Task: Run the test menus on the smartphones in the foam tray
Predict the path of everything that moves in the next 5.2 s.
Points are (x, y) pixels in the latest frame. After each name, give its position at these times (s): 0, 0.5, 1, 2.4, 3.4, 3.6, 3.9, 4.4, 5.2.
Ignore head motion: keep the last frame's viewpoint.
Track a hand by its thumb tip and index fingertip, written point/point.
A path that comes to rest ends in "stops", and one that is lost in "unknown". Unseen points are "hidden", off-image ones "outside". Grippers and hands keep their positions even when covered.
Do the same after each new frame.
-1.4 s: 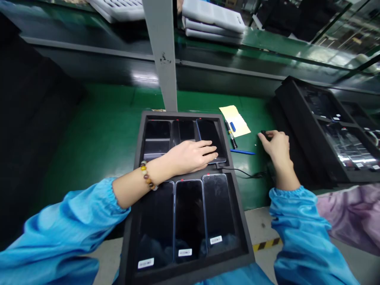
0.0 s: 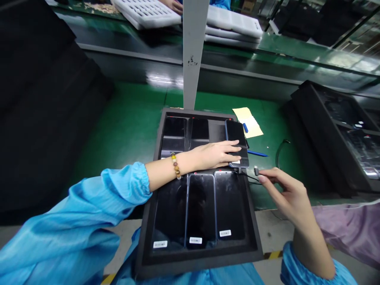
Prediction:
short black USB adapter cable: (265, 177) (240, 172) (236, 171) (238, 172) (232, 174) stops
black adapter cable with silver USB drive: (277, 157) (277, 157) (277, 157) (277, 157) (257, 171) (252, 175) (205, 168) (198, 163) (200, 162)
left hand: (230, 164)/(240, 161) (200, 166)/(208, 138) (202, 160)/(206, 147) (197, 149)/(205, 147) (182, 160)/(185, 145) (184, 154)/(182, 141) (178, 155)/(176, 142) (165, 146)/(176, 140) (165, 147)/(177, 141)
right hand: (259, 180)/(257, 176) (218, 177)/(217, 175) (208, 168)/(206, 167) (205, 165)/(206, 165) unknown

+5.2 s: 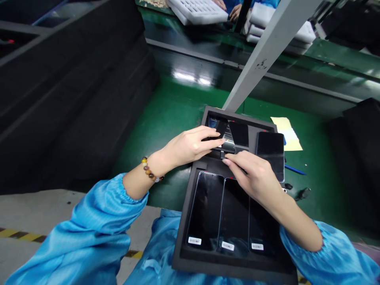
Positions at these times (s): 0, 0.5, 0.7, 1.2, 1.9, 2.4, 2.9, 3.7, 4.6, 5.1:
blue-edged smartphone: (270, 155) (270, 155) (272, 154) (263, 153) (263, 153) (263, 151) (263, 148) stops
black smartphone with loose film: (222, 136) (217, 137) (215, 136) stops
black adapter cable with silver USB drive: (240, 167) (242, 183) stops
blue pen: (295, 170) (295, 170) (292, 169) (285, 165) (326, 162) (306, 171) (305, 174) (297, 178) (290, 178) (270, 179)
left hand: (211, 146)/(224, 142) (208, 152)/(221, 149) (204, 155)/(218, 151) (215, 140)/(218, 135) (229, 150)/(232, 149) (260, 176)/(268, 167) (259, 168)/(261, 162) (255, 167)/(259, 162) (245, 155)/(249, 153) (231, 155)/(236, 155)
right hand: (227, 164)/(223, 161) (246, 157)/(248, 154) (272, 154)/(281, 143) (291, 146)/(289, 151) (295, 165)/(299, 165) (303, 158)/(298, 155) (299, 159)/(293, 156) (280, 161)/(288, 175) (273, 160)/(277, 167) (255, 163)/(267, 176)

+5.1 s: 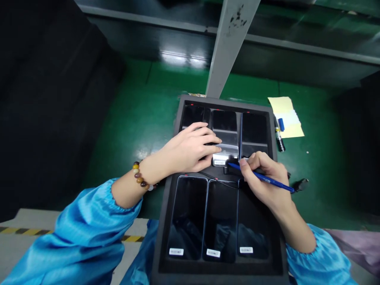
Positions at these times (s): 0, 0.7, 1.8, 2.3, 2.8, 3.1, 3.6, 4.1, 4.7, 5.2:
black smartphone with loose film: (193, 122) (193, 122) (197, 136) stops
blue pen: (261, 177) (261, 176) (220, 170) (221, 170) outside outside outside outside outside outside
left hand: (213, 154)/(220, 153) (212, 154)/(221, 154) (194, 134)/(200, 123) (194, 135)/(200, 124) (194, 191)/(201, 191) (186, 214)/(187, 218) (185, 213)/(183, 218) (184, 212)/(184, 217) (184, 209)/(186, 215) (184, 207)/(186, 213)
right hand: (242, 162)/(255, 176) (243, 162)/(258, 176) (201, 161)/(213, 173) (202, 159)/(213, 172) (211, 276)/outside (204, 274)/outside (200, 270)/outside (209, 275)/outside (241, 265)/outside (241, 264)/outside

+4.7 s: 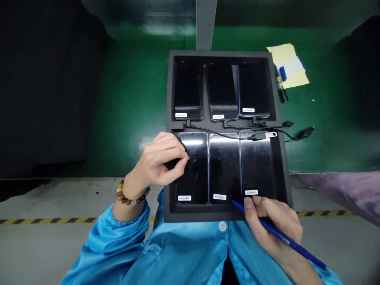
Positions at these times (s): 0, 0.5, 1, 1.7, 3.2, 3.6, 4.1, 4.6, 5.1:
blue pen: (277, 233) (276, 232) (300, 236) (320, 231) (315, 80) (305, 65) stops
left hand: (185, 159)/(187, 163) (185, 159)/(187, 162) (186, 158)/(187, 162) (185, 158)/(189, 161) (187, 105)/(189, 91) (202, 85)/(201, 63) (201, 86)/(199, 66) (199, 86)/(199, 67) (199, 84)/(202, 68)
right hand: (246, 202)/(267, 228) (246, 202)/(267, 228) (261, 202)/(282, 231) (284, 196)/(302, 227) (307, 92)/(304, 76) (237, 95)/(260, 73) (233, 93)/(263, 67) (236, 94)/(263, 72) (233, 97)/(264, 75)

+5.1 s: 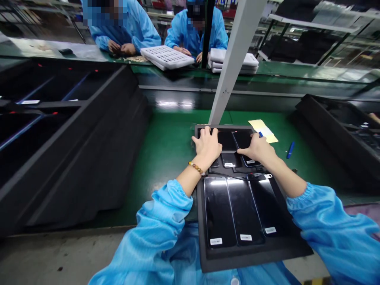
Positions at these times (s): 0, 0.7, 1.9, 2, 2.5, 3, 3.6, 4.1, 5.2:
blue pen: (290, 150) (290, 150) (313, 156) (315, 157) hidden hidden hidden hidden hidden
left hand: (215, 143)/(216, 134) (238, 146)/(237, 144) (207, 140)/(210, 135) (206, 140)/(210, 135) (204, 143)/(211, 138) (204, 145)/(211, 143) (201, 143)/(208, 143) (203, 148)/(207, 148) (221, 152)/(227, 143)
right hand: (237, 150)/(253, 136) (258, 132)/(251, 132) unknown

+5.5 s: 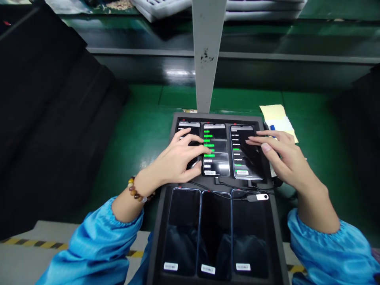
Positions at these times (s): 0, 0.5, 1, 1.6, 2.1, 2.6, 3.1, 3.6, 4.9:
left hand: (198, 162)/(211, 155) (197, 168)/(210, 162) (196, 168)/(210, 161) (198, 162)/(210, 148) (197, 160)/(209, 151) (193, 164)/(207, 158) (171, 144)/(185, 137) (171, 146)/(184, 142) (179, 138)/(175, 120)
right hand: (263, 148)/(248, 142) (262, 156)/(249, 155) (262, 152)/(248, 146) (264, 153)/(250, 146) (263, 152)/(249, 146) (264, 152)/(250, 147) (266, 152)/(252, 147) (266, 152)/(251, 147) (268, 144)/(257, 133)

